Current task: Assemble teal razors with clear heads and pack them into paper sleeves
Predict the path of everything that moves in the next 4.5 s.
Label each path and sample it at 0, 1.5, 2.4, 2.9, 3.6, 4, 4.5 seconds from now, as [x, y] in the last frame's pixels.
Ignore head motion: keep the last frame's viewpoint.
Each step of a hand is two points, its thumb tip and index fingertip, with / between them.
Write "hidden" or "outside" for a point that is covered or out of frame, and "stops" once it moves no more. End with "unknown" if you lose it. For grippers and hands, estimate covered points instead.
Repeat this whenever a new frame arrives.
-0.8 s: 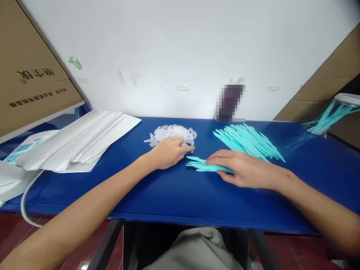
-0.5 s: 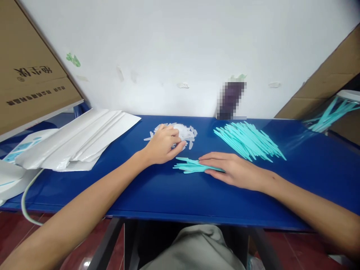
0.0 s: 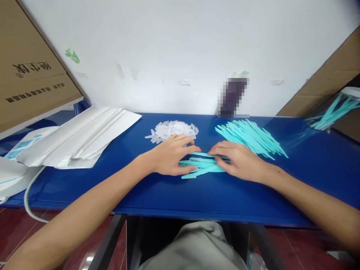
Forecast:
small bunch of teal razors: [202, 165] [200, 167] [200, 169] [199, 170] [200, 172] stops
left hand: [196, 170]/[201, 153] [197, 167]/[202, 150] [195, 158]/[199, 146] [195, 163]/[199, 147] [193, 158]/[196, 145] [192, 154]/[194, 143] [190, 151]/[195, 145]
right hand: [215, 156]/[207, 156] [210, 176]/[197, 173] [212, 174]/[199, 167] [211, 175]/[199, 166] [210, 169]/[199, 156] [210, 167]/[200, 156] [220, 147]/[219, 140]

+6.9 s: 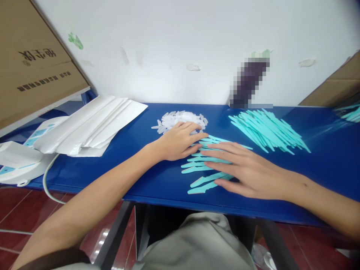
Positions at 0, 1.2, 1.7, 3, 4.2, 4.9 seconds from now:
small bunch of teal razors: [210, 164] [212, 166] [211, 165] [214, 164] [209, 157] [213, 154]
left hand: [202, 147]/[208, 137] [197, 141]/[204, 135] [198, 140]/[204, 128] [205, 153]/[211, 141] [182, 130]/[181, 126] [180, 138]/[185, 125]
right hand: [217, 181]/[204, 167] [218, 161]/[211, 149] [217, 160]/[210, 146] [223, 154]/[216, 143] [218, 166]/[207, 151] [224, 157]/[209, 146]

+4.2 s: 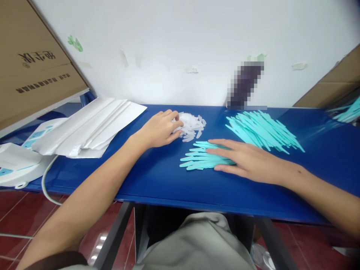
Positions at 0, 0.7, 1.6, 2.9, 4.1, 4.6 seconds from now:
small bunch of teal razors: [207, 157] [211, 154] [215, 155] stops
clear razor head: hidden hidden hidden [174, 137] [184, 135] [198, 137]
left hand: [181, 131]/[180, 127] [178, 139]/[183, 126] [179, 134]/[179, 137] [170, 134]/[175, 137] [182, 139]/[180, 138] [192, 135]/[193, 137]
right hand: [216, 166]/[205, 152] [222, 157]/[207, 146] [225, 141]/[215, 138] [229, 139]/[227, 145] [227, 139]/[227, 145] [228, 143]/[222, 143]

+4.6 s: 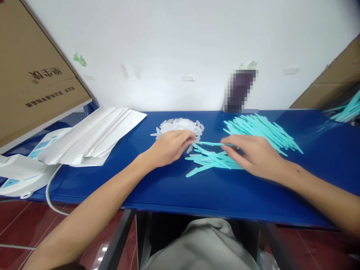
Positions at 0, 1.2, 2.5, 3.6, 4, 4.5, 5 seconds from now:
right hand: [226, 147]/[220, 148] [219, 155]/[218, 157] [226, 147]/[219, 146] [221, 147]/[212, 145] [216, 158]/[213, 158] [224, 144]/[220, 144] [224, 144]/[219, 141]

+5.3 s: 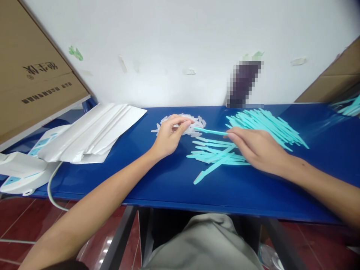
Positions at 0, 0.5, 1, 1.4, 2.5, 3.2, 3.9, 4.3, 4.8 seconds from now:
clear razor head: [192, 124] [192, 122] [196, 126] [197, 136] hidden hidden hidden hidden hidden
clear razor head: hidden hidden hidden hidden hidden [186, 140] [197, 136] [202, 135] hidden
left hand: [192, 121]/[193, 124] [192, 118]/[193, 120] [194, 122]/[197, 124] [200, 136]/[204, 134] [180, 134]/[183, 135] [184, 139]/[181, 140] [194, 136]/[195, 137] [204, 139]/[209, 132] [188, 136]/[188, 139]
right hand: [229, 137]/[227, 142] [230, 135]/[229, 139] [230, 135]/[228, 139] [227, 141]/[219, 140] [228, 142]/[225, 144] [226, 142]/[221, 141] [227, 141]/[218, 139] [226, 141]/[215, 138] [222, 152]/[221, 153]

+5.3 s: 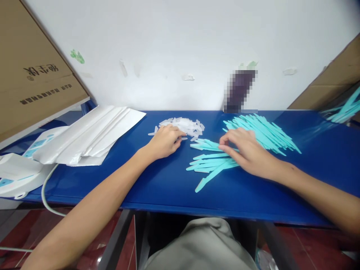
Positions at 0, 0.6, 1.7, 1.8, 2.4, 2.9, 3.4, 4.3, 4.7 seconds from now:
teal razor: [217, 145] [224, 137] [214, 143] [212, 142] hidden hidden hidden hidden hidden
teal razor: [212, 175] [212, 175] [212, 175] [212, 175] [212, 166] [214, 144] [217, 138] [217, 139] [215, 140]
clear razor head: [183, 139] [194, 130] [199, 141] hidden hidden hidden hidden hidden hidden
clear razor head: hidden hidden hidden hidden hidden [189, 136] [196, 131] [198, 135] [198, 137]
left hand: [180, 139]/[185, 138] [194, 129]/[193, 129] [189, 139]/[194, 132] [189, 141]/[196, 134] [182, 140]/[186, 141] [187, 136]/[184, 138] [192, 133]/[197, 128] [190, 136]/[196, 137] [197, 139]/[196, 137]
right hand: [221, 146]/[223, 150] [230, 139]/[228, 140] [221, 147]/[212, 143] [221, 148]/[211, 146] [218, 164]/[217, 167] [221, 149]/[215, 148] [226, 142]/[219, 139] [226, 142]/[219, 142] [225, 143]/[218, 142]

